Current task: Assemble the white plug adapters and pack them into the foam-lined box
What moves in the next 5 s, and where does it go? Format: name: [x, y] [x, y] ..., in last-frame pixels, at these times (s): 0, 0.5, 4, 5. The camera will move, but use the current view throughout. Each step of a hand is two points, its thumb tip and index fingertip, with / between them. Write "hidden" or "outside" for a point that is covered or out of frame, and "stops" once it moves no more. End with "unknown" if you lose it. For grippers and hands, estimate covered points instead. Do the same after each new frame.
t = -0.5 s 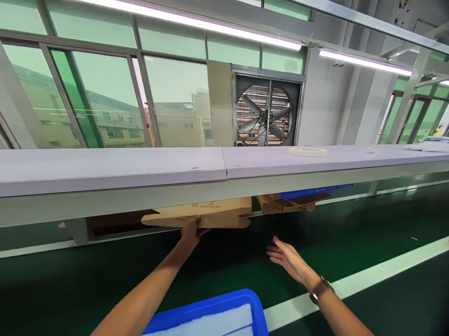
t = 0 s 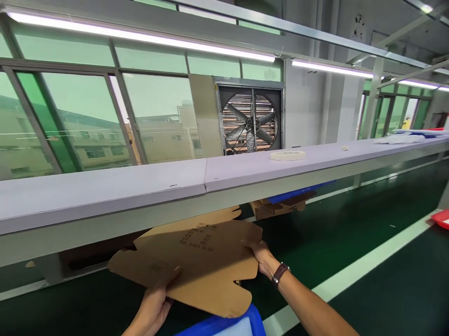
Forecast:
cardboard box of loose adapters: [193, 259] [283, 331] outside outside
right hand: [243, 238]/[242, 239] outside outside unknown

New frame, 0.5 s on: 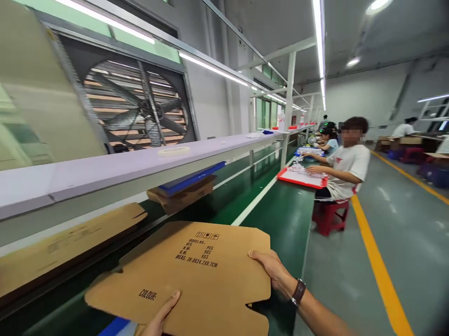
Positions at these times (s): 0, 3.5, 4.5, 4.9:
cardboard box of loose adapters: [186, 278] [247, 279] stops
right hand: [249, 252]/[247, 251] [247, 317]/[236, 303] outside/[232, 326] outside

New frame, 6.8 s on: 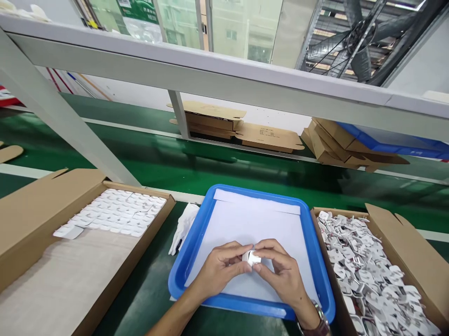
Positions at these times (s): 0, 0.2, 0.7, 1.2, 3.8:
white plug adapter: [251, 258] [252, 257] [256, 250] [254, 248] hidden
right hand: [256, 265]/[252, 255] [256, 268]/[251, 258] [255, 261]/[252, 246] [257, 258]/[251, 246] [303, 285]/[296, 264]

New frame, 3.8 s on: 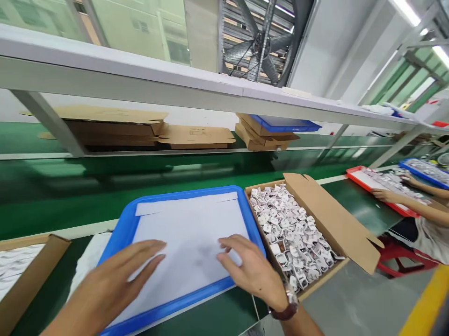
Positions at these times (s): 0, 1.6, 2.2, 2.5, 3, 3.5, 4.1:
white plug adapter: hidden [179, 244] [178, 252] [178, 254] [176, 253] [175, 255] [171, 258]
right hand: [221, 254]/[218, 241] [182, 245]/[184, 229] [183, 257]/[184, 243] [183, 262]/[177, 253] [185, 257]/[180, 260] [187, 267]/[172, 262] [186, 269]/[168, 262]

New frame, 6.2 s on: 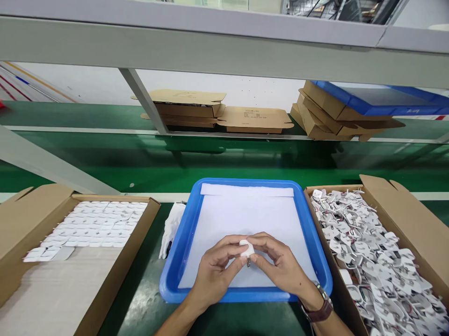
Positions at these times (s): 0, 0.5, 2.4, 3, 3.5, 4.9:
white plug adapter: [246, 249] [248, 246] hidden hidden [53, 260] [53, 260]
white plug adapter: hidden hidden hidden hidden [313, 268] [239, 248]
left hand: [246, 259]/[251, 250] [253, 263]/[252, 236] [188, 256]/[203, 242] [260, 272]/[268, 265] [267, 286]/[271, 251] [238, 248]/[242, 243]
right hand: [253, 256]/[245, 241] [253, 245]/[250, 230] [266, 268]/[253, 265] [351, 261]/[345, 247] [323, 282]/[316, 261] [250, 260]/[248, 258]

